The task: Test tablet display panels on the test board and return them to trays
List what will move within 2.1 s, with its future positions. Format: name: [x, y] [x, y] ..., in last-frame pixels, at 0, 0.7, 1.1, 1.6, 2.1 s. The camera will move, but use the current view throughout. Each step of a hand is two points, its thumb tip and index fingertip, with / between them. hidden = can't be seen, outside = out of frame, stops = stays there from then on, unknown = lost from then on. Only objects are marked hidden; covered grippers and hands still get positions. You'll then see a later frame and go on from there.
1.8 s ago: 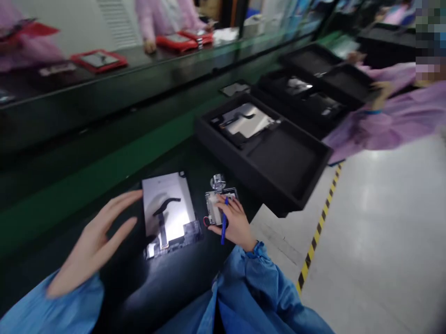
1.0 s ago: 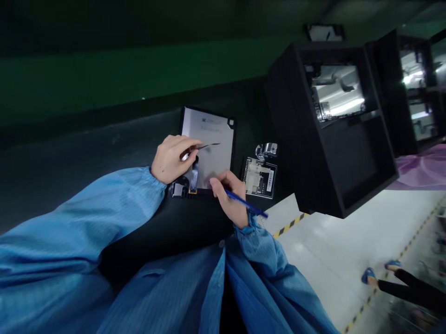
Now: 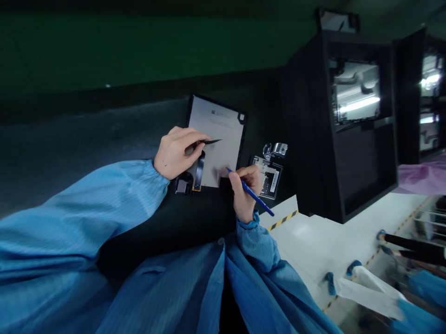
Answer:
tablet display panel with flex cable: [213, 147] [217, 153] [225, 156] [217, 151] [210, 147]
blue marker pen: [251, 193] [268, 203] [287, 205] [277, 196] [273, 190]
left hand: [203, 143]/[210, 141] [233, 181]/[225, 175] [255, 177]/[251, 175] [256, 175]/[255, 172] [245, 170]/[245, 168]
right hand: [233, 171]/[236, 179] [245, 184]/[247, 169] [263, 189]/[267, 179] [263, 176]/[268, 170] [266, 176]/[267, 171]

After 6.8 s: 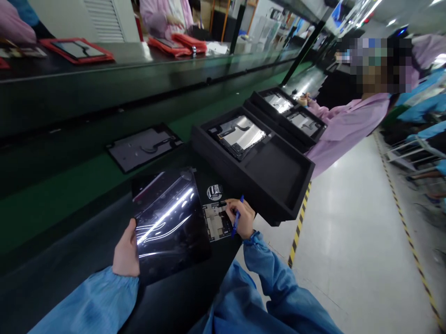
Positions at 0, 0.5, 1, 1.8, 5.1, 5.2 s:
tablet display panel with flex cable: [169, 223] [172, 220] [173, 217] [181, 226] [181, 219] [177, 216]
blue marker pen: [238, 216] [213, 228] [209, 231] [229, 229] [237, 176] [235, 183]
left hand: [148, 232]/[137, 215] [142, 221]/[158, 211] [140, 220]/[159, 213] [151, 222]/[171, 215] [149, 210]/[166, 206] [146, 210]/[163, 207]
right hand: [229, 206]/[230, 213] [201, 222]/[212, 191] [194, 223]/[210, 190] [204, 219]/[210, 219] [223, 160]/[219, 161] [220, 166]/[218, 163]

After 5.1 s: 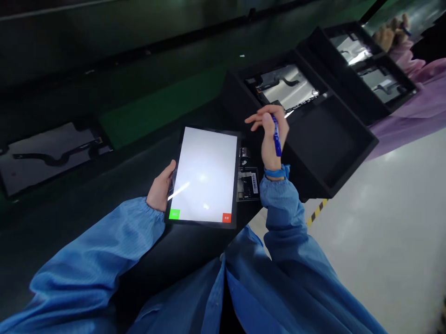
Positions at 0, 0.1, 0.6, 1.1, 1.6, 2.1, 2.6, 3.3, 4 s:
tablet display panel with flex cable: [205, 177] [200, 174] [194, 169] [192, 169] [193, 169] [191, 171] hidden hidden [124, 94]
blue marker pen: [276, 135] [274, 143] [209, 190] [255, 186] [253, 185] [233, 187] [229, 184] [246, 177] [269, 195]
left hand: [176, 162]/[191, 163] [173, 163]/[188, 164] [170, 164]/[186, 162] [163, 167]/[179, 164] [162, 168]/[174, 164] [161, 166]/[177, 168] unknown
right hand: [264, 112]/[256, 116] [260, 118]/[257, 116] [197, 185]/[193, 185] [248, 175]/[244, 175] [246, 173]/[242, 172] [228, 185]/[231, 182] [225, 183]/[229, 177] [241, 166]/[238, 162] [264, 180]/[261, 177]

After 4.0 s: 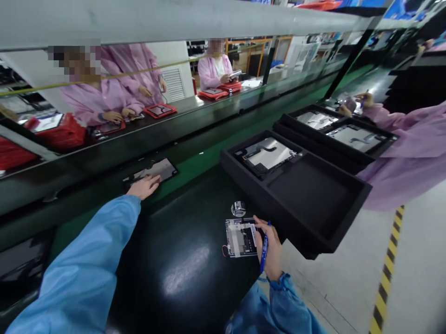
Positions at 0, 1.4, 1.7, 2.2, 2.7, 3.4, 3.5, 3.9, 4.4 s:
tablet display panel with flex cable: [153, 174] [102, 206] stops
tablet display panel with flex cable: [266, 155] [265, 151] [211, 155] [192, 227] [193, 224] [193, 222] [194, 223] [195, 223] [188, 225]
blue marker pen: [265, 248] [271, 260] [260, 258] [256, 251] [216, 256] [222, 249] [222, 237] [202, 212] [226, 225]
left hand: [158, 183]/[160, 177] [255, 141]/[253, 140] [192, 174]/[197, 158] [175, 243]/[171, 228] [178, 251]/[176, 225] [175, 253]/[176, 226] [176, 253]/[176, 226] [177, 252]/[175, 226] [208, 229]/[212, 226]
right hand: [258, 231]/[255, 228] [264, 235]/[259, 238] [241, 256]/[243, 239] [241, 241]/[240, 231] [190, 242]/[201, 249] [200, 238]/[208, 248] [200, 224]/[207, 229] [193, 211]/[193, 208] [207, 225]/[223, 223]

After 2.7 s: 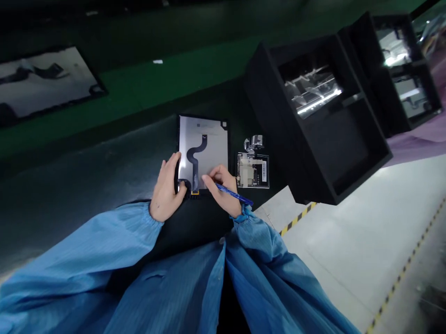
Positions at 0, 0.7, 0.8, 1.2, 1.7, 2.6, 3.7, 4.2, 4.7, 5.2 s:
tablet display panel with flex cable: [203, 156] [202, 153] [203, 154] [203, 155] [208, 156] [205, 157] [212, 174] [222, 157] [276, 174] [197, 163]
blue marker pen: [233, 194] [241, 189] [249, 178] [216, 143] [272, 169] [260, 183] [244, 195] [248, 191] [280, 189] [270, 184]
left hand: [183, 181]/[182, 153] [181, 182]/[182, 154] [181, 183]/[182, 154] [183, 182]/[182, 154] [242, 168]/[241, 164] [235, 170]/[234, 172] unknown
right hand: [204, 176]/[214, 184] [214, 173]/[223, 185] [219, 159]/[227, 166] [203, 140]/[206, 135] [247, 164]/[262, 164] [251, 167]/[248, 166] [229, 204]/[240, 164] [227, 205]/[243, 155] [275, 172]/[295, 140] [261, 168]/[258, 161]

